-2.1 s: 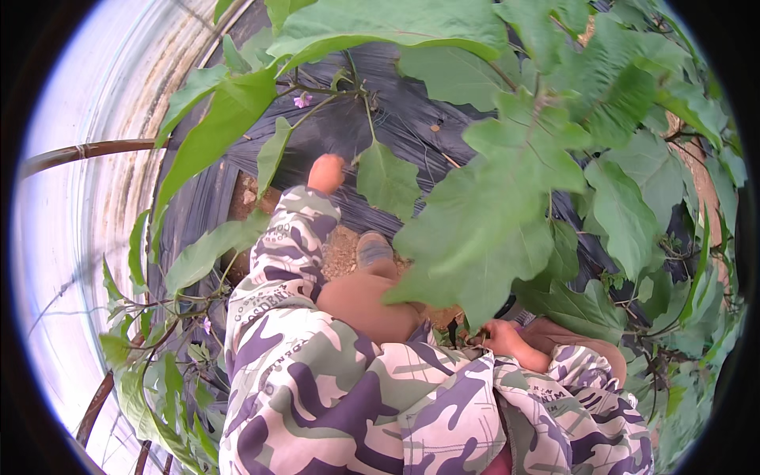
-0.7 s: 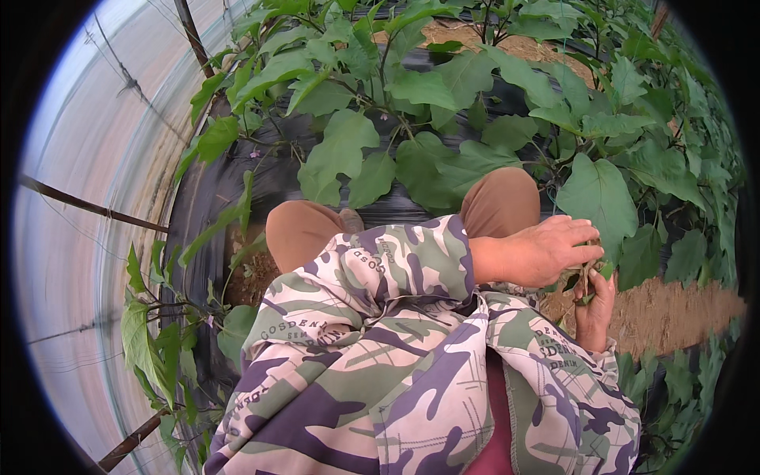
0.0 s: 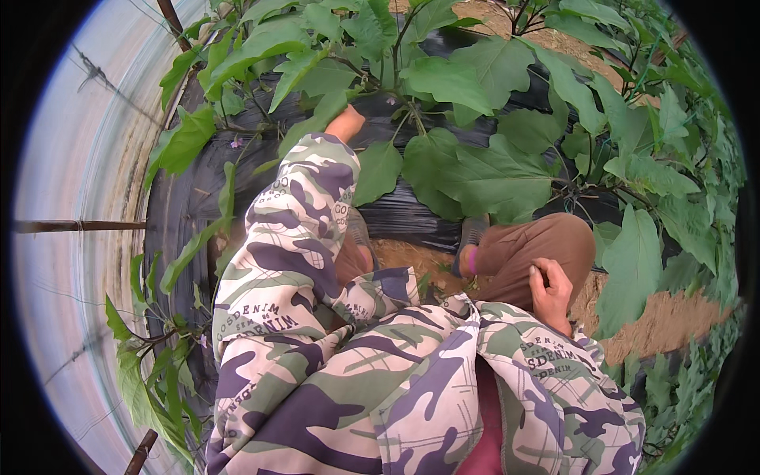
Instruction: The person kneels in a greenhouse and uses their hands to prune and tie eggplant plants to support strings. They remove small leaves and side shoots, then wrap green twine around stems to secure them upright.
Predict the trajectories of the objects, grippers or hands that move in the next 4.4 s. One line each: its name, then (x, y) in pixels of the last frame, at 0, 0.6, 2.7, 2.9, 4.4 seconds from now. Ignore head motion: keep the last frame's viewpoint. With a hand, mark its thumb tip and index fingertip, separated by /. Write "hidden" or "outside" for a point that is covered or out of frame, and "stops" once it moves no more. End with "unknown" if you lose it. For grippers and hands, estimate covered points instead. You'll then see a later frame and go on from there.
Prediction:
left hand: (359, 117)/(352, 113) (386, 97)/(388, 94) (408, 99)/(406, 95) stops
right hand: (534, 270)/(535, 265) (431, 156)/(430, 158) (418, 103)/(419, 97) (413, 108)/(414, 103) (420, 104)/(424, 102)

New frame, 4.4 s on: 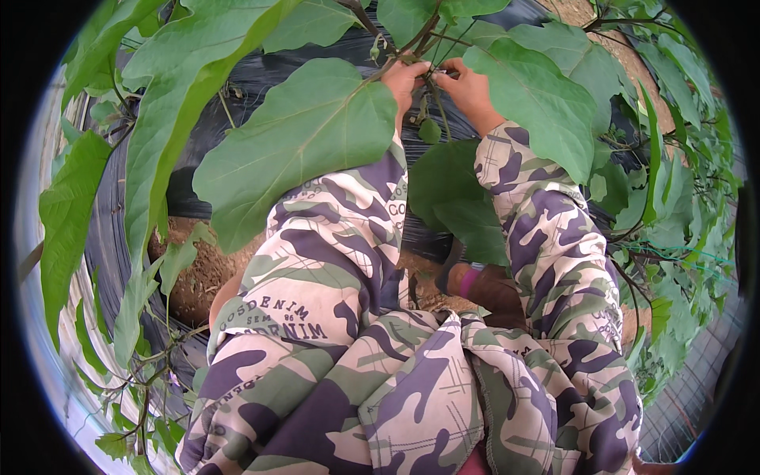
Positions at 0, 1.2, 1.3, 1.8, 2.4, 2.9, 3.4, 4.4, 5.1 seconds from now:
right hand: (442, 73)/(447, 70) (449, 78)/(455, 76) (452, 79)/(459, 77) (439, 78)/(440, 81) (447, 86)/(449, 88) (437, 79)/(444, 82) (442, 79)/(447, 82) (418, 242)/(422, 237) (449, 72)/(452, 69)

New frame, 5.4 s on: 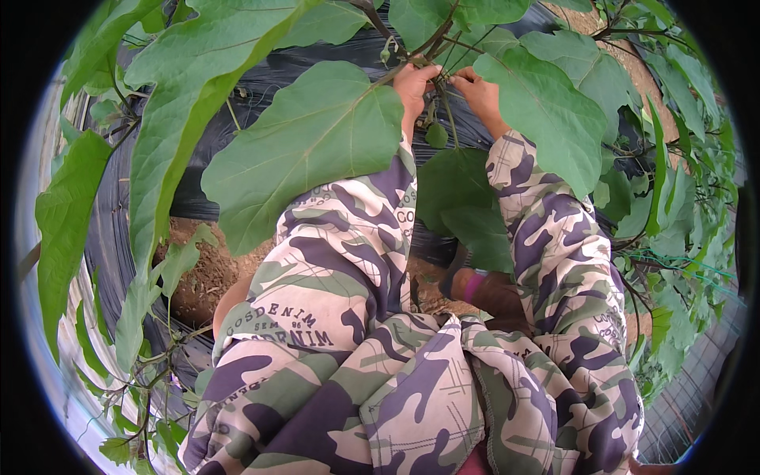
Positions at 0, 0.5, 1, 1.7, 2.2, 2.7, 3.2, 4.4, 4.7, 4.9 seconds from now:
left hand: (438, 67)/(435, 60) (439, 70)/(435, 62) (440, 72)/(433, 64) (435, 70)/(431, 61) (432, 67)/(429, 60) (424, 71)/(428, 60) (418, 68)/(424, 53) (419, 70)/(423, 56) (418, 72)/(420, 57) (412, 66)/(415, 56)
right hand: (452, 76)/(456, 76) (454, 73)/(457, 73) (456, 70)/(457, 67) (451, 71)/(452, 66) (448, 66)/(451, 67) (451, 62)/(451, 66) (435, 61)/(432, 60) (445, 100)/(449, 92) (446, 104)/(450, 95) (463, 120)/(470, 109)

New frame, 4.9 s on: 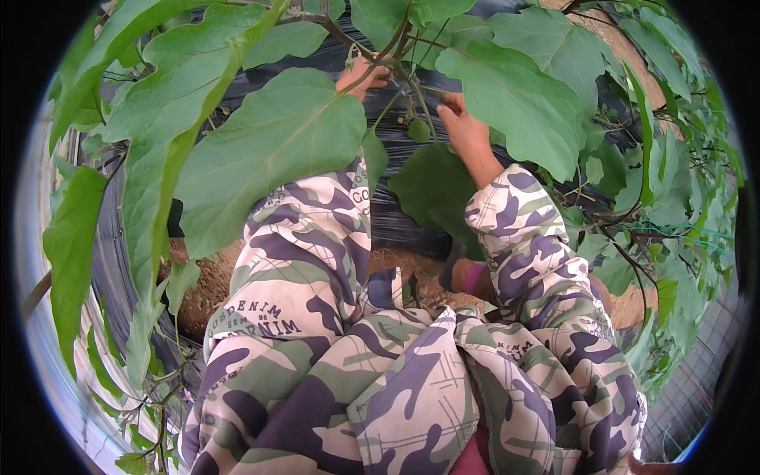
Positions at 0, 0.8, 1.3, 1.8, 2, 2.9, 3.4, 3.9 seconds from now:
large green eggplant leaf: hidden (632, 343) (632, 343) (632, 343) (666, 344) (612, 355) (678, 251) (684, 234)
left hand: (384, 65)/(386, 55) (384, 134)/(379, 133) (405, 346)/(395, 300) (562, 369)/(556, 335) (589, 345)/(582, 318) (639, 355)/(646, 343) (669, 277)/(679, 273) (666, 274)/(676, 270)
right hand: (439, 111)/(445, 100) (507, 329)/(507, 320) (528, 364)/(527, 352) (646, 361)/(655, 347) (647, 358)/(655, 343) (636, 282)/(633, 279) (645, 197)/(631, 197) (621, 220)/(617, 219)

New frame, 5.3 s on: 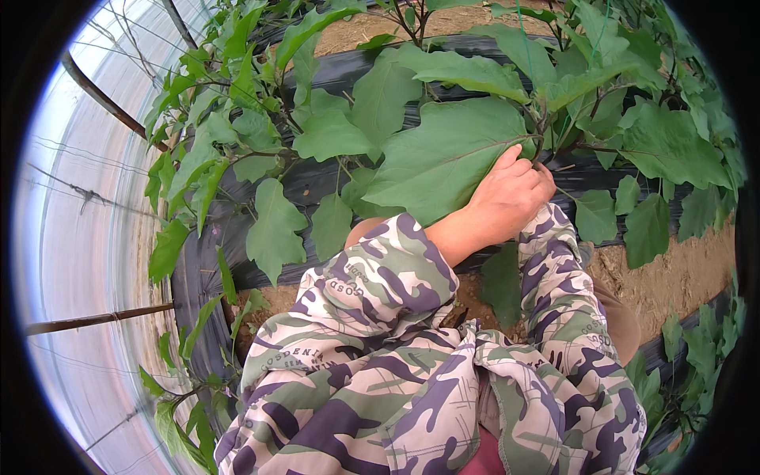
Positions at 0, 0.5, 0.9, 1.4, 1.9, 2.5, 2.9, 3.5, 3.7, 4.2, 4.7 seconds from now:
large green eggplant leaf: (445, 154) (457, 156) (615, 154) stops
left hand: (535, 202)/(540, 190) (543, 213)/(553, 207) (526, 181)/(521, 171) (549, 188)/(545, 182) (561, 178)/(557, 174) (541, 152)/(539, 149) (549, 161)/(547, 156) (549, 162)/(548, 162) (550, 165)/(549, 164) (548, 165)/(550, 161) (551, 162)/(552, 159)
right hand: (527, 168)/(527, 167) (535, 257)/(540, 256) (559, 191)/(558, 191) (553, 168)/(555, 160) (551, 182)/(553, 178) (563, 177)/(563, 177) (568, 169)/(570, 169) (559, 169)/(557, 169) (557, 171)/(556, 170) (559, 182)/(556, 179) (560, 168)/(556, 168)

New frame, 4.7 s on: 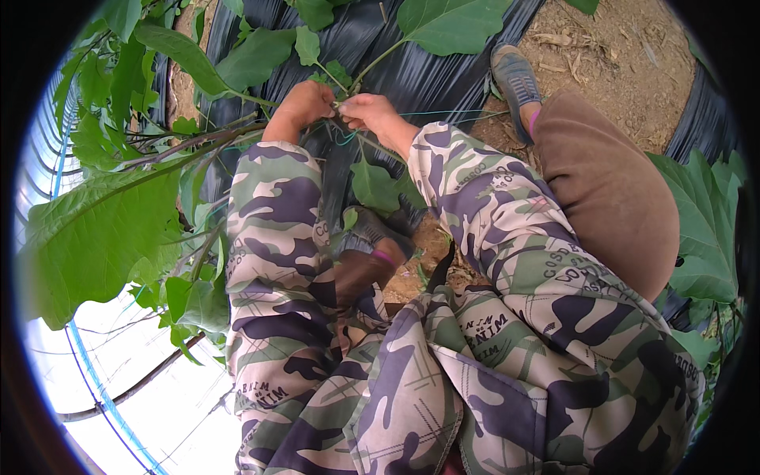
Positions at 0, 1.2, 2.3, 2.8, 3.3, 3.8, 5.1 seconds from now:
purple eggplant blossom: (338, 108) (400, 63) hidden hidden hidden hidden hidden
small green side shoot: (331, 77) (331, 77) (331, 77) (331, 77) (329, 92) (333, 89) (324, 105)
left hand: (330, 116)/(330, 105) (328, 114)/(330, 108) (297, 113)/(296, 99) (235, 174)/(201, 163) (241, 191)/(212, 176) (242, 188)/(225, 168) (242, 192)/(229, 173)
right hand: (340, 109)/(341, 111) (407, 56)/(399, 61) (388, 80)/(387, 78) (345, 80)/(347, 75) (343, 85)/(344, 82) (346, 73)/(350, 69) (347, 91)/(350, 93)

